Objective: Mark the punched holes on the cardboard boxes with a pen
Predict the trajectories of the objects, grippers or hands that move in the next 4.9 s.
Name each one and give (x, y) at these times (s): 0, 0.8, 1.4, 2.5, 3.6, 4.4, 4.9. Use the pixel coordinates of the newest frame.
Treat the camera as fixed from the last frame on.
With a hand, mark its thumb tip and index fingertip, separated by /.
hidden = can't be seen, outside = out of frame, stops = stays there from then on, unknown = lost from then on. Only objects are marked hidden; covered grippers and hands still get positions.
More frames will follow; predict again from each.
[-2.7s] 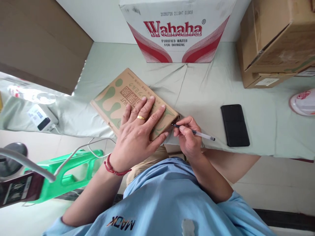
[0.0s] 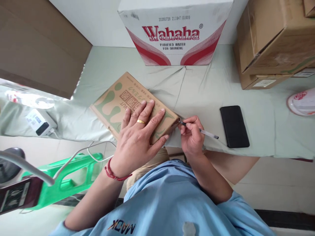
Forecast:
brown coconut milk carton with green print: (133, 109) (132, 109) (132, 109) (119, 112) (180, 60) (177, 69) (178, 71)
black and clear pen: (199, 130) (198, 133) (196, 134) (209, 132) (197, 126) stops
left hand: (165, 134)/(164, 111) (165, 134)/(164, 112) (165, 134)/(164, 112) (136, 138)/(137, 130) (166, 92)/(141, 55) (179, 100)/(195, 79) (183, 102)/(200, 75)
right hand: (187, 123)/(186, 124) (186, 124)/(186, 123) (184, 125)/(184, 125) (205, 124)/(203, 120) (192, 87)/(206, 66) (225, 132)/(245, 123) (224, 135)/(246, 128)

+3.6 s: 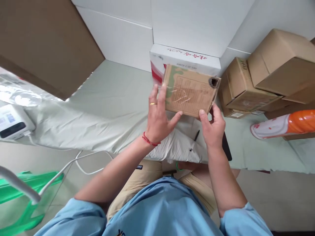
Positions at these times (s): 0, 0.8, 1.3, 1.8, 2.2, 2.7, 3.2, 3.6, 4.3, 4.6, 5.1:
brown coconut milk carton with green print: (190, 92) (186, 97) (186, 98) (187, 99) (184, 98) (186, 99) (180, 101) (180, 103) (177, 106) (166, 117) (148, 122)
black smartphone: (227, 147) (219, 141) (220, 146) (232, 125) (220, 112) (223, 118) (230, 145) (227, 148) stops
left hand: (183, 111)/(171, 86) (186, 118)/(202, 107) (189, 120)/(206, 105) (191, 120)/(208, 106) (198, 116)/(208, 108) (190, 120)/(207, 108) (175, 137)/(185, 129) (159, 127)/(150, 116) (155, 111)/(158, 117) (137, 113)/(153, 117) (131, 119)/(138, 116)
right hand: (200, 111)/(207, 99) (214, 148)/(227, 141) (213, 150)/(228, 146) (211, 136)/(240, 122) (197, 126)/(230, 115) (203, 129)/(233, 120) (221, 150)/(236, 145) (219, 152)/(234, 147) (194, 121)/(192, 113) (188, 132)/(186, 119) (180, 132)/(177, 121)

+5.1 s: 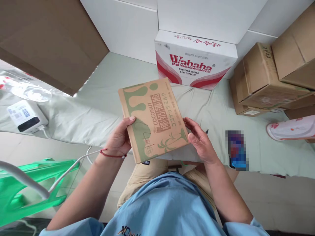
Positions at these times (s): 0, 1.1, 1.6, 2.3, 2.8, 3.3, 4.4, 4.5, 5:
brown coconut milk carton with green print: (154, 120) (166, 104) (96, 76) (94, 66) (109, 63) (124, 59) stops
plain brown cardboard box: (296, 47) (296, 47) (296, 47) (296, 47) (296, 47) (296, 47) (296, 47) (296, 47) (308, 29)
left hand: (135, 116)/(143, 112) (115, 109)/(131, 107) (107, 91)/(72, 83) (115, 77)/(95, 77) unknown
right hand: (188, 133)/(184, 119) (195, 118)/(192, 110) (134, 54)/(133, 58) (127, 91)/(119, 82) (130, 89)/(124, 87) (147, 97)/(143, 96) (306, 59)/outside (304, 58)/outside (308, 49)/outside

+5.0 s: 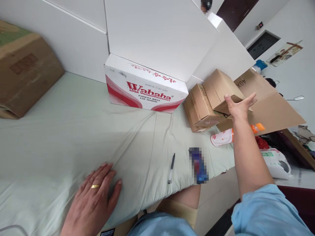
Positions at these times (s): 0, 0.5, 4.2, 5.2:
plain brown cardboard box: (222, 91) (220, 90) (179, 170) (161, 176)
left hand: (119, 181)/(117, 172) (120, 180)/(117, 172) (126, 220)/(138, 180) (130, 195)/(120, 176)
right hand: (222, 95)/(254, 94) (221, 96)/(255, 91) (203, 163)/(197, 158) (191, 175)/(189, 168)

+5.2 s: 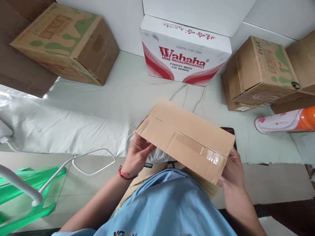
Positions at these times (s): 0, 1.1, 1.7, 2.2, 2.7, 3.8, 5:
black and clear pen: hidden hidden hidden (202, 134) hidden hidden (187, 98)
plain brown cardboard box: (185, 140) (179, 146) (181, 145) (167, 146) (172, 133) (184, 153) (188, 150)
left hand: (159, 143)/(153, 129) (140, 140)/(140, 132) (150, 141)/(152, 138) unknown
right hand: (215, 146)/(215, 141) (218, 145)/(209, 139) (216, 157)/(223, 134) (200, 168)/(202, 165) (205, 155)/(205, 145) (201, 142)/(199, 141) (162, 99)/(171, 116)

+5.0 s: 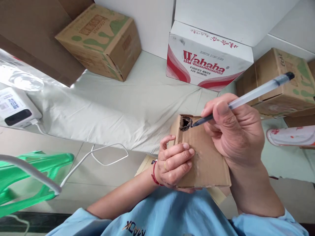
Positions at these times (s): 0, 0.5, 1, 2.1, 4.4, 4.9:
black and clear pen: (242, 100) (230, 125) (226, 122) (229, 119) (186, 151) (220, 150)
plain brown cardboard box: (201, 152) (201, 152) (201, 152) (199, 152) (154, 108) hidden
right hand: (214, 99)/(206, 116) (198, 126)/(196, 138) (198, 123)/(196, 134) (202, 114)/(198, 122) (172, 157)/(176, 135) (204, 151)/(207, 139)

